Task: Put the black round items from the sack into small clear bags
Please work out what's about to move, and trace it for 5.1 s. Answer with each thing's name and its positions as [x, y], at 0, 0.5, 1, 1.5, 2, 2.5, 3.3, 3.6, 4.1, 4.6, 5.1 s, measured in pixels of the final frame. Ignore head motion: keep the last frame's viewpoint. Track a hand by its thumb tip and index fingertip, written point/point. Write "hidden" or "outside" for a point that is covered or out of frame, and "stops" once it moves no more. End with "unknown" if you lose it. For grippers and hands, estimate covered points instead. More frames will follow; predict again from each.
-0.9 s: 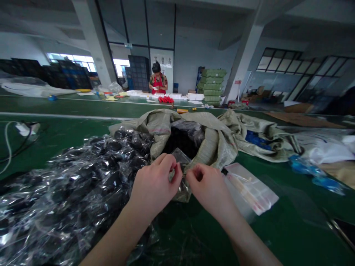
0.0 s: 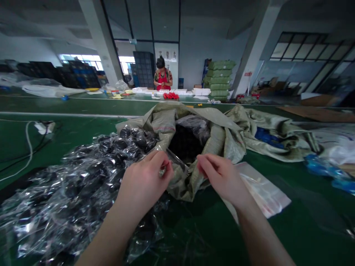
small clear plastic bag: [173, 163] [175, 170] [174, 167] [173, 165] [176, 164] [178, 167] [185, 162] [192, 154] [198, 161] [193, 180] [188, 180]
black round item: hidden hidden [189, 160] [183, 164] [181, 166] [179, 164] [184, 165] [191, 158] [190, 168] [189, 178] [187, 189]
left hand: [166, 164]/[165, 169] [169, 174]/[167, 182] [167, 162]/[165, 164] [165, 158]/[163, 163] [169, 158]/[166, 163] [172, 160]/[169, 164] [176, 156]/[175, 162] [182, 147]/[182, 152] [190, 157]/[191, 160] [195, 170]/[186, 165] [185, 164]/[184, 170]
right hand: [196, 159]/[195, 171] [186, 171]/[182, 165] [186, 168]/[193, 155] [179, 168]/[187, 161] [178, 174]/[183, 161] [178, 172]/[184, 162] [192, 158]/[194, 153] [201, 146]/[199, 143] [202, 148]/[204, 151] [195, 164]/[199, 167] [196, 167]/[199, 170]

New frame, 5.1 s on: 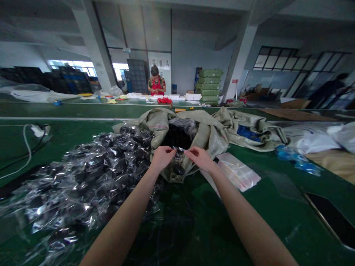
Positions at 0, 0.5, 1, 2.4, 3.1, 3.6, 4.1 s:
small clear plastic bag: [178, 163] [178, 156] [176, 157] [182, 162] [183, 152] [179, 155] [175, 158]
black round item: [178, 169] [179, 162] [178, 162] [182, 165] [186, 158] [180, 162] [175, 161]
left hand: [176, 150]/[175, 155] [174, 145]/[173, 151] [168, 143]/[168, 146] [183, 150]/[185, 152] [142, 133]/[140, 137] [173, 151]/[173, 155] [169, 150]/[169, 153]
right hand: [184, 151]/[187, 155] [184, 152]/[184, 154] [185, 149]/[185, 150] [185, 152]/[182, 153] [191, 145]/[192, 146] [189, 144]/[191, 145] [183, 153]/[185, 152]

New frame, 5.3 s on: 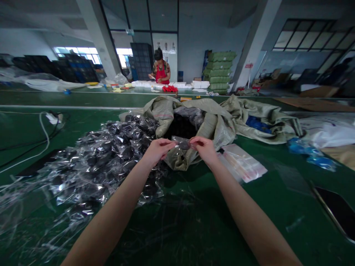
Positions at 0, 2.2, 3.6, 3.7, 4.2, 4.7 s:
small clear plastic bag: hidden hidden [202, 152] [201, 153] [194, 154] [189, 153]
left hand: [178, 144]/[176, 145] [166, 127]/[164, 124] [197, 180]/[205, 172] [199, 175]/[203, 168] [190, 150]/[190, 151] [188, 146]/[191, 145]
right hand: [192, 145]/[190, 144] [210, 155]/[210, 156] [205, 143]/[204, 148] [203, 144]/[203, 149] [201, 139]/[200, 142] [190, 143]/[186, 146]

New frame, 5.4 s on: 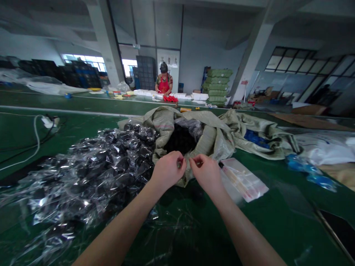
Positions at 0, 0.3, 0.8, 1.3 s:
left hand: [184, 160]/[182, 163] [180, 159]/[178, 163] [182, 161]/[179, 167] [180, 163]/[177, 169]
right hand: [191, 159]/[192, 165] [195, 161]/[197, 167] [191, 162]/[198, 172] [191, 168]/[198, 178]

